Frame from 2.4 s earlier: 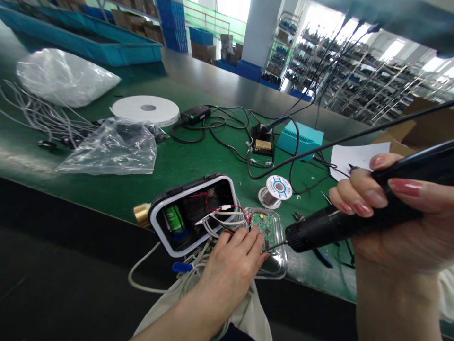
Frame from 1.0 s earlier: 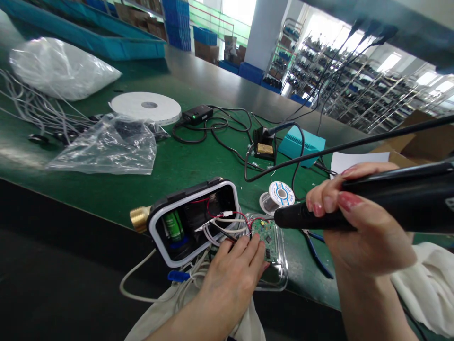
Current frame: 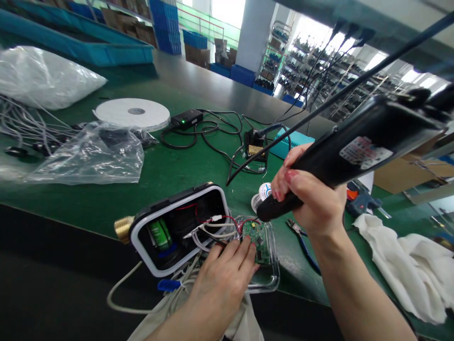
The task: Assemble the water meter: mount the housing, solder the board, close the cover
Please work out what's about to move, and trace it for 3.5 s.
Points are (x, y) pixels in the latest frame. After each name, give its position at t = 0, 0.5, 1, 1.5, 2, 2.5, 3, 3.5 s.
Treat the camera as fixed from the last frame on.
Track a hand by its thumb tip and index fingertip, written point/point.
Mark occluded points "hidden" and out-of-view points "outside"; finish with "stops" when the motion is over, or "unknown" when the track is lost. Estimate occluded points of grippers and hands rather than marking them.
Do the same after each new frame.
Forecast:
black electric screwdriver: hidden hidden (391, 142) (299, 137) (368, 211) (406, 287) (399, 283) hidden
left hand: (251, 263)/(256, 249) (253, 264)/(256, 248) (247, 263)/(256, 248) (239, 265)/(255, 245) (253, 266)/(258, 248) (256, 265)/(259, 249) stops
right hand: (285, 173)/(288, 167) (280, 172)/(276, 162) (330, 147)/(331, 136) (274, 144)/(279, 138) (400, 186)/(401, 164) (434, 248)/(438, 222) (423, 243)/(425, 222) (384, 246)/(395, 229)

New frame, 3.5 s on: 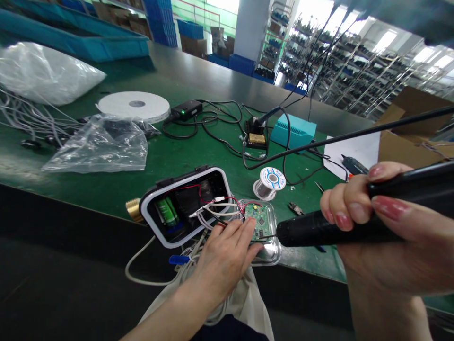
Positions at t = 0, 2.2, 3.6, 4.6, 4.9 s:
black electric screwdriver: (369, 214) hidden (206, 130) stops
clear cover with green circuit board: (261, 231) (256, 231) (244, 219) (218, 224) (221, 223)
left hand: (259, 243)/(257, 222) (258, 239)/(254, 226) (214, 233)/(214, 232) (178, 239)/(183, 233) (169, 243)/(179, 239)

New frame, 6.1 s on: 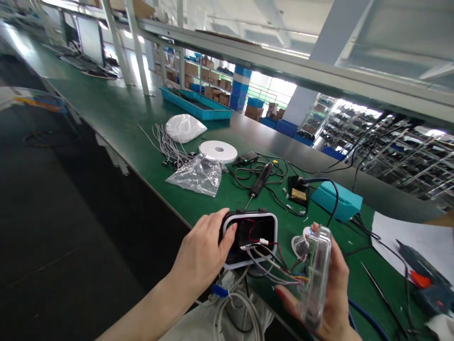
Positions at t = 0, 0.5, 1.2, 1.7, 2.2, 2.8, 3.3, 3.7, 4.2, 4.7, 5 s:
black water meter housing with brass pipe and cables: (249, 238) (265, 239) (265, 241) (265, 240) (266, 237) stops
clear cover with green circuit board: (316, 277) (293, 210) (286, 202) (285, 201) (285, 194) (284, 195) (283, 195) (283, 196) (281, 200) stops
left hand: (234, 224)/(231, 208) (249, 207)/(248, 220) (251, 209)/(255, 199) (251, 208)/(259, 201) (254, 206)/(260, 200) (252, 205)/(252, 200) (261, 219)/(257, 224) (271, 229)/(255, 230) (266, 221)/(255, 226) (263, 218)/(262, 223) (262, 219)/(261, 224)
right hand: (281, 283)/(324, 237) (298, 226)/(286, 206) (309, 219)/(298, 205) (309, 220)/(298, 205) (305, 205)/(296, 203) (304, 203)/(297, 205) (304, 204)/(297, 206) (303, 205)/(295, 202) (278, 223)/(304, 189) (275, 218)/(295, 195) (273, 219)/(298, 193)

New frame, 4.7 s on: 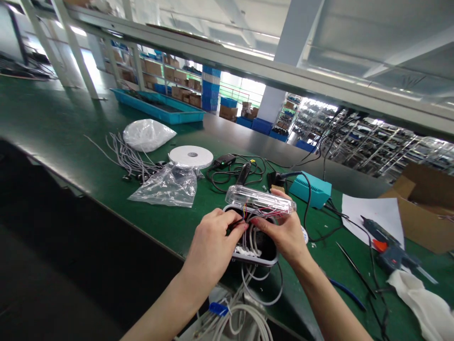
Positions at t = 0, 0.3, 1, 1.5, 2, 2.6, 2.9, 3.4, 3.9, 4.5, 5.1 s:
clear cover with green circuit board: (260, 202) (259, 201) (261, 203) (259, 200) (255, 205) (252, 204) (253, 203) (253, 202) (254, 203) (254, 207) (251, 213)
left hand: (243, 224)/(243, 228) (242, 225)/(242, 229) (244, 223)/(245, 228) (245, 224)/(247, 229) (246, 227)/(247, 232) (227, 220)/(226, 211) (229, 210)/(238, 196) (227, 210)/(235, 196) (236, 264)/(240, 186) (234, 253)/(242, 193) (233, 248)/(240, 208)
right hand: (254, 222)/(272, 193) (252, 223)/(274, 191) (253, 219)/(259, 210) (256, 220)/(293, 182) (254, 219)/(276, 202) (253, 215)/(272, 199) (252, 214)/(272, 199) (253, 214)/(273, 199) (252, 211)/(271, 200) (255, 210)/(270, 215) (267, 263)/(266, 211)

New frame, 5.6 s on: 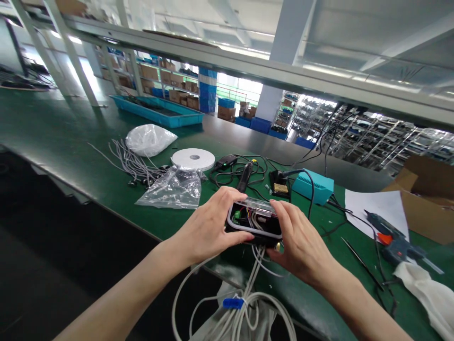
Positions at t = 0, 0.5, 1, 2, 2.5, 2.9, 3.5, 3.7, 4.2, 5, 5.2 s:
black water meter housing with brass pipe and cables: (254, 226) (254, 229) (254, 228) (253, 223) (252, 229) (250, 246) (243, 260) (248, 268) (247, 271) (241, 251) (241, 248)
clear cover with green circuit board: (255, 207) (254, 208) (253, 209) (253, 209) (253, 218) (250, 241) (244, 261) (249, 278) (248, 282) (243, 263) (243, 260)
left hand: (248, 231)/(246, 200) (243, 209)/(245, 204) (235, 222)/(233, 208) (238, 231)/(242, 211) (230, 251)/(223, 231) unknown
right hand: (276, 240)/(271, 204) (277, 241)/(270, 208) (278, 241)/(270, 209) (274, 234)/(267, 215) (276, 249)/(267, 230) (270, 283)/(255, 265) (286, 245)/(278, 223) (270, 215)/(257, 225) (252, 222)/(251, 241) (254, 214)/(250, 235) (254, 214)/(251, 236)

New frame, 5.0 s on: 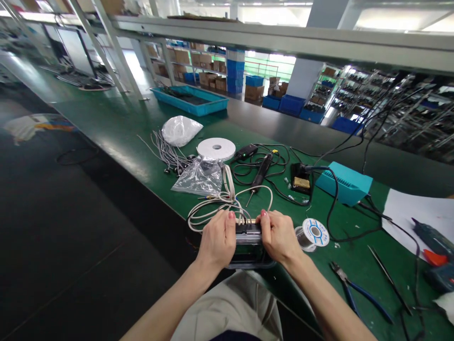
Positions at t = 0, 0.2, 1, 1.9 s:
left hand: (232, 214)/(238, 228) (230, 213)/(236, 229) (230, 213)/(236, 225) (245, 218)/(244, 212)
right hand: (262, 213)/(258, 230) (263, 213)/(259, 231) (252, 205)/(251, 220) (259, 202)/(256, 210)

